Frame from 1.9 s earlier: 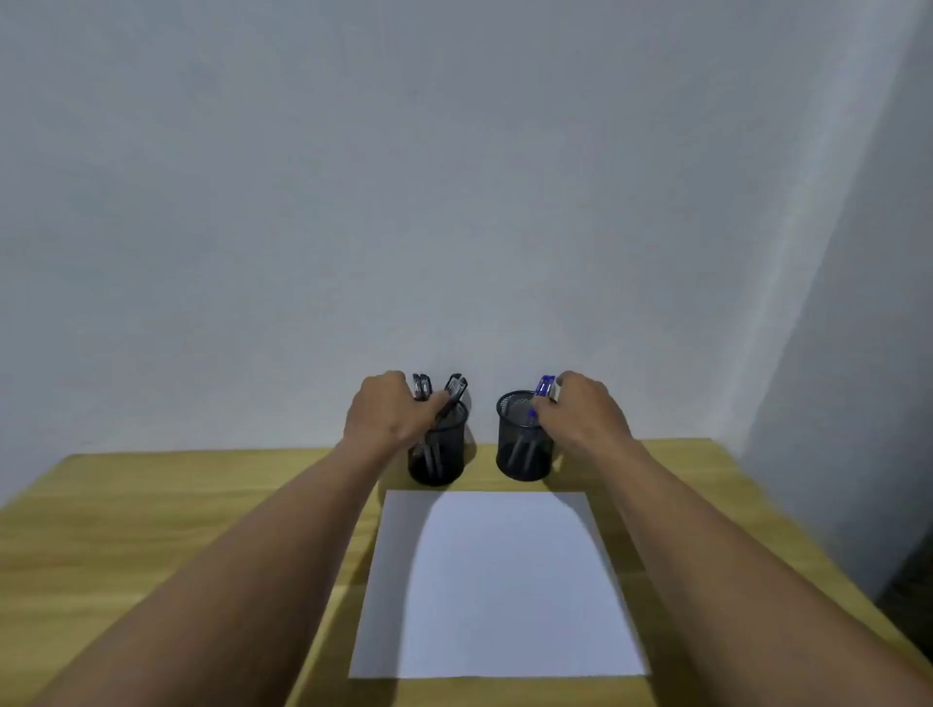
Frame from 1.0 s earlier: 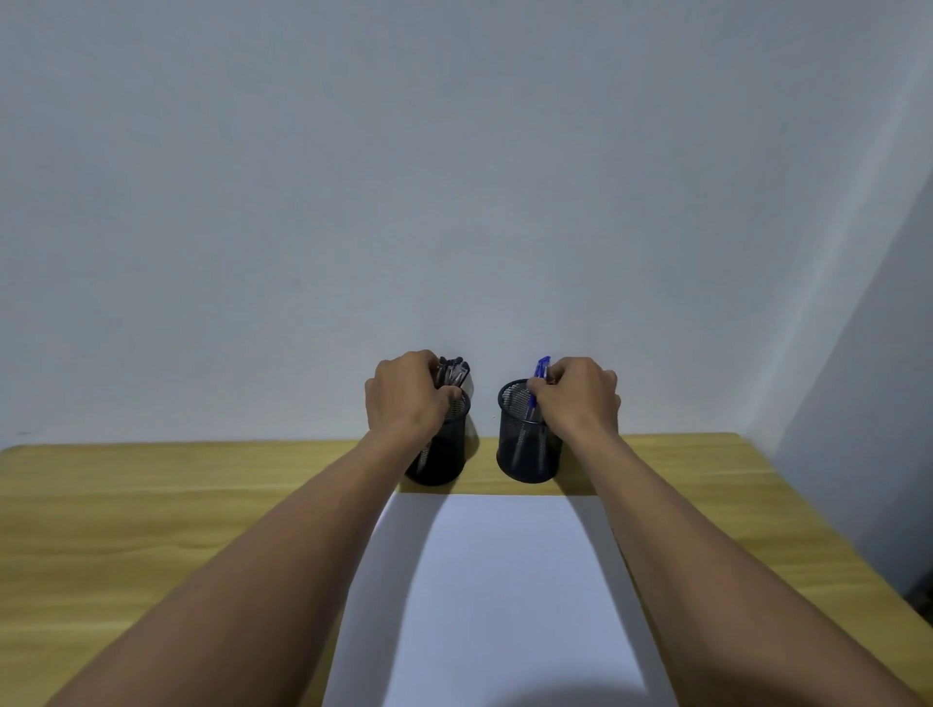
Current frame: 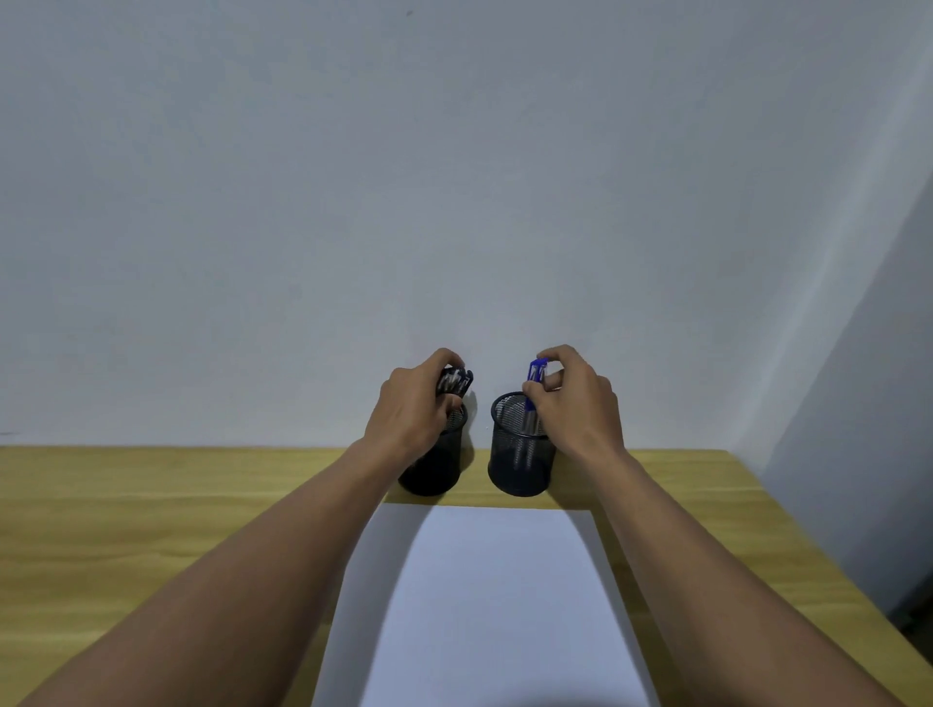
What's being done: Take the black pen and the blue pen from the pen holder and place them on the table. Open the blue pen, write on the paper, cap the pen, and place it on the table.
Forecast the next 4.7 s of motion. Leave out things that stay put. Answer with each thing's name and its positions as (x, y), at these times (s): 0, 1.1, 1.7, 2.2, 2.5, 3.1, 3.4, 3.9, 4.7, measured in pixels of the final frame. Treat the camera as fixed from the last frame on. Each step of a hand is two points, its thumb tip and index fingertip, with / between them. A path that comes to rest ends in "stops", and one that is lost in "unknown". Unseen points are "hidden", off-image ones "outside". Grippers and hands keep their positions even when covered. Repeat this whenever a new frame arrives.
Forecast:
blue pen with clear barrel: (532, 405) (456, 415) outside outside outside outside outside (405, 525) (404, 479)
blue pen with clear barrel: (528, 404) (452, 405) (190, 684) (172, 672) stops
bunch of black pens: (450, 402) (308, 381) (148, 583) (179, 589) (173, 591) (154, 589) stops
clear pen cap with blue clip: hidden hidden hidden hidden hidden hidden hidden (296, 591) (309, 498)
left hand: (452, 396)/(461, 367) (278, 336)/(258, 293) (95, 563)/(61, 549) (137, 557)/(93, 587) (96, 581)/(68, 576) outside outside/(113, 689) (292, 574)/(308, 535) (311, 494)/(321, 487)
right hand: (532, 380)/(536, 359) (476, 355)/(484, 317) (232, 647)/(263, 628) (215, 659)/(253, 648) (226, 664)/(260, 612) outside outside (356, 564)/(363, 555) (359, 481)/(353, 492)

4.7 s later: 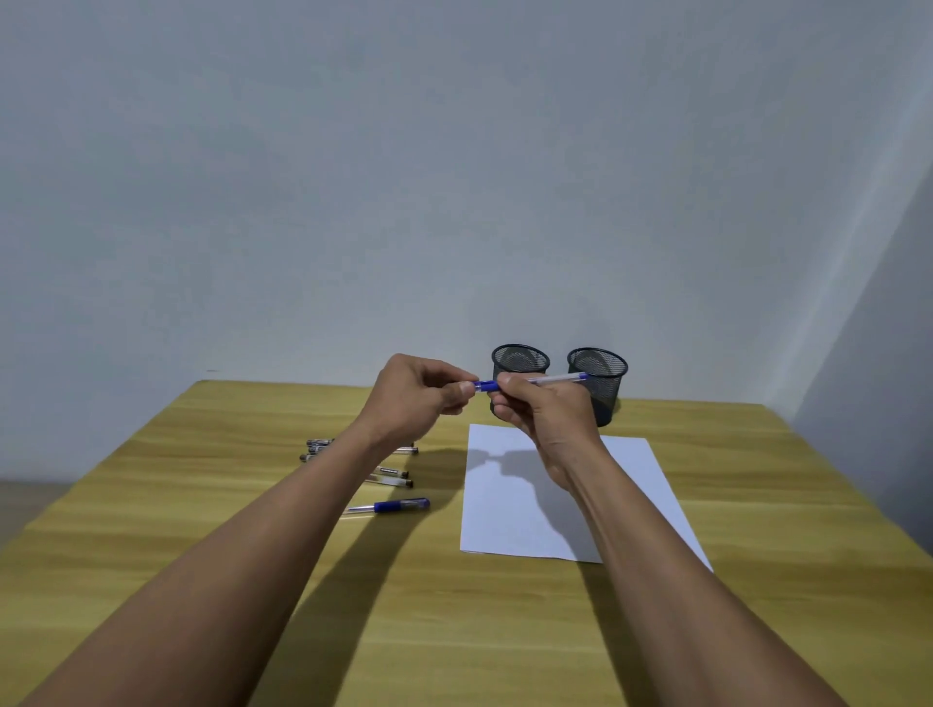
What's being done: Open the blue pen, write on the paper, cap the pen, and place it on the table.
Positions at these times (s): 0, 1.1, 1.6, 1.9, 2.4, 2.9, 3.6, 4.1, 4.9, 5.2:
blue pen with clear barrel: (525, 382) (512, 389) (534, 411) (544, 422) (548, 425) (525, 422) (526, 424) (530, 423) (549, 404) (554, 407)
clear pen cap with blue clip: (468, 388) (461, 390) (467, 399) (485, 414) stops
left hand: (468, 387)/(473, 384) (461, 392)/(467, 391) (458, 398)/(464, 394) (478, 412)/(482, 411) (489, 463)/(467, 433) (488, 462)/(468, 428) (489, 462)/(466, 427) (488, 462)/(465, 427) (479, 413)/(479, 407) (469, 415)/(475, 417)
right hand: (499, 379)/(496, 386) (488, 384)/(486, 391) (515, 403)/(512, 411) (525, 416)/(523, 423) (521, 427)/(519, 434) (497, 429)/(504, 435) (501, 431)/(507, 437) (507, 432)/(512, 438) (527, 405)/(522, 415) (533, 406)/(532, 407)

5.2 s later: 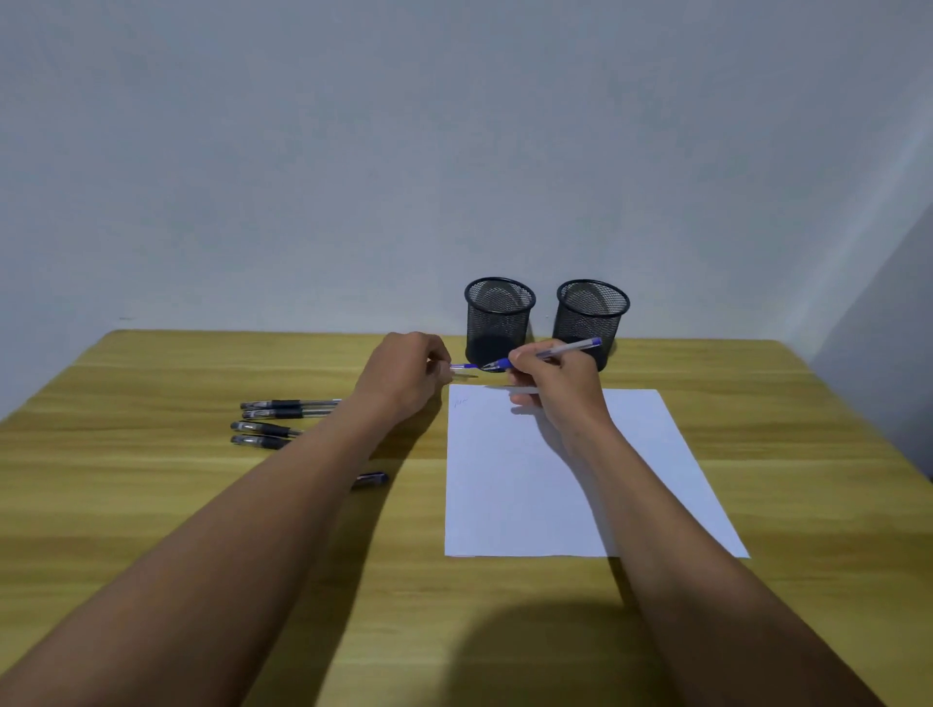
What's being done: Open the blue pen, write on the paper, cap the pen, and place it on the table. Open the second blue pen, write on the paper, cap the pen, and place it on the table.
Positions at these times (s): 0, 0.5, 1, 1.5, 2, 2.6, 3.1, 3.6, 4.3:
blue pen with clear barrel: (541, 356) (586, 347) (600, 339) (578, 341) (575, 338) (789, 385) (832, 417) stops
clear pen cap with blue clip: (461, 367) (486, 353) (525, 342) (503, 345) (507, 327) (726, 343) (781, 375) stops
left hand: (439, 365)/(446, 367) (480, 361)/(483, 350) (519, 351)/(524, 338) (501, 355)/(506, 337) (509, 336)/(518, 320) (730, 383)/(699, 353) (814, 436)/(769, 409) (777, 415)/(738, 366) (374, 460)/(363, 428)
right hand: (515, 355)/(513, 357) (552, 347)/(554, 345) (571, 335)/(569, 335) (547, 343)/(547, 343) (609, 350)/(611, 347) (809, 397)/(799, 400) (845, 414)/(836, 421) (840, 395)/(837, 384) (432, 453)/(439, 425)

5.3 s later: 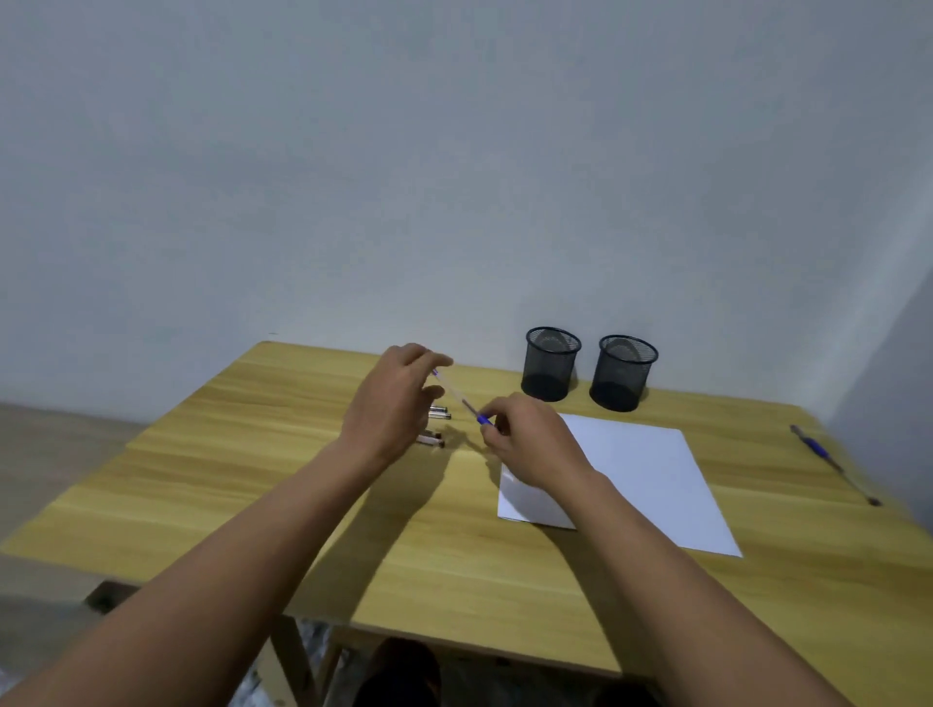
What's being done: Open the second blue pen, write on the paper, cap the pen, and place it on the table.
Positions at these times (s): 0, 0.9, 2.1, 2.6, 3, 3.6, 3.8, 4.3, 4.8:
blue pen with clear barrel: (466, 404) (581, 363) (570, 400) (568, 398) (561, 408) (564, 411) (567, 410) (574, 406) (591, 392)
clear pen cap with blue clip: hidden (524, 365) (522, 396) stops
left hand: (436, 387)/(446, 358) (525, 366)/(529, 360) (514, 395)/(520, 395) (517, 438)/(494, 428) (518, 439)/(497, 422) (518, 441)/(494, 425) (517, 439)/(496, 425) (518, 439)/(494, 423) (517, 391)/(511, 387)
right hand: (487, 423)/(481, 417) (554, 363)/(554, 367) (550, 401)/(544, 407) (545, 403)/(541, 410) (538, 412)/(539, 421) (543, 415)/(544, 425) (546, 414)/(547, 423) (553, 411)/(549, 419) (574, 395)/(567, 400)

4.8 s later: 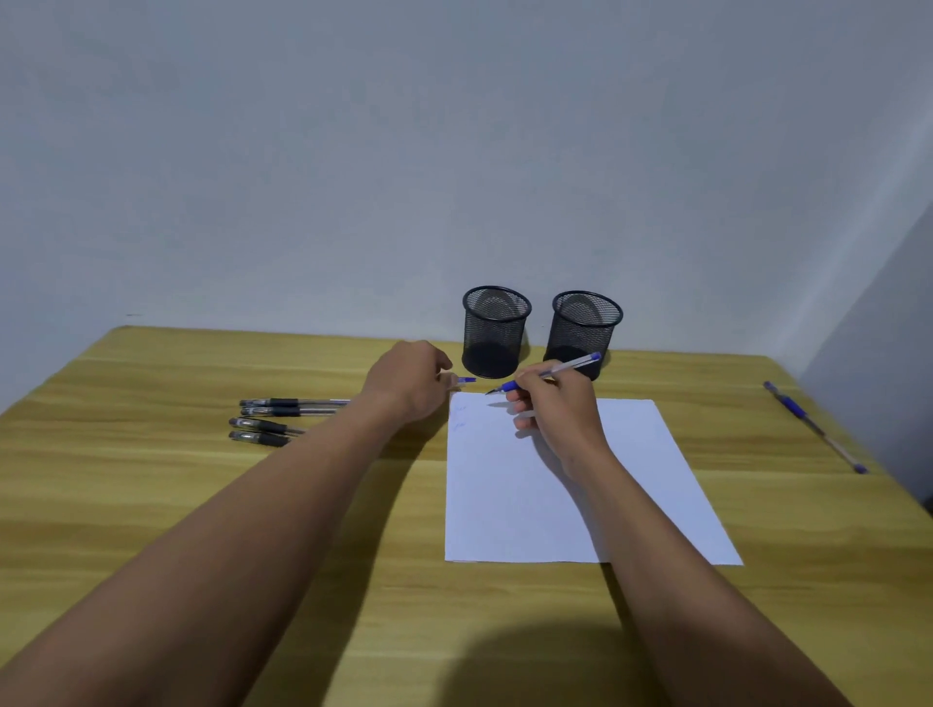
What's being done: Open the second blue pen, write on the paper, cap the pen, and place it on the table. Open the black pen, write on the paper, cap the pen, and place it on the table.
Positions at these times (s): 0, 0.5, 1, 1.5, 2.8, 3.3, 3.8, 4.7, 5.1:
blue pen with clear barrel: (544, 375) (552, 359) (581, 343) (592, 331) (828, 454) (822, 451) stops
black pen with clear barrel: (280, 440) (280, 440) (280, 440) (280, 440) (280, 440) (280, 440) (280, 440) (288, 457) (305, 421)
clear pen cap with blue clip: (461, 380) (465, 362) (514, 346) (520, 335) (786, 405) (782, 405) stops
clear pen cap with black clip: (243, 436) (243, 436) (243, 436) (243, 436) hidden hidden hidden hidden (255, 417)
left hand: (453, 371)/(447, 365) (462, 367)/(465, 363) (507, 351)/(512, 338) (521, 339)/(528, 328) (785, 447)/(744, 423) (746, 424)/(716, 380) (425, 419)/(421, 388) (241, 458)/(250, 449) (255, 423)/(263, 414)
right hand: (522, 373)/(515, 380) (527, 356)/(524, 358) (554, 340)/(548, 347) (586, 332)/(585, 331) (836, 446)/(830, 449) (801, 424)/(807, 407) (487, 420)/(498, 393) (334, 459)/(332, 456) (341, 428)/(336, 428)

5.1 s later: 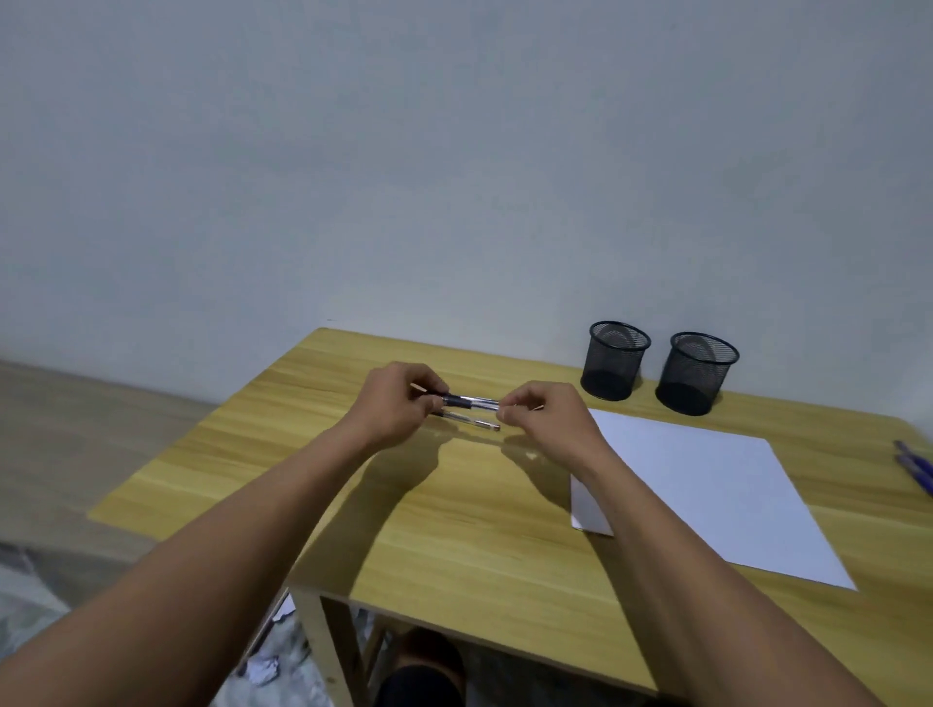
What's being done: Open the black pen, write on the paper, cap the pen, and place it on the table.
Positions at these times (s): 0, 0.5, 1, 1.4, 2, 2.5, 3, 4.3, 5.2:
black pen with clear barrel: (472, 402) (621, 369) (641, 369) (632, 369) (628, 373) (628, 372) (647, 408) (637, 429) (647, 431)
clear pen cap with black clip: (432, 396) (566, 362) (586, 364) (582, 364) (577, 366) (577, 362) (567, 378) (588, 396) (588, 396)
left hand: (438, 398)/(443, 393) (568, 372)/(569, 355) (583, 362)/(588, 372) (578, 362)/(578, 372) (574, 363)/(575, 365) (574, 360)/(575, 364) (557, 381)/(563, 377) (587, 464)/(558, 436) (586, 464)/(561, 436)
right hand: (502, 409)/(498, 409) (594, 361)/(586, 365) (613, 359)/(611, 366) (608, 360)/(606, 366) (602, 363)/(601, 366) (601, 363)/(601, 367) (618, 402)/(613, 409) (606, 425)/(611, 440) (619, 427)/(624, 441)

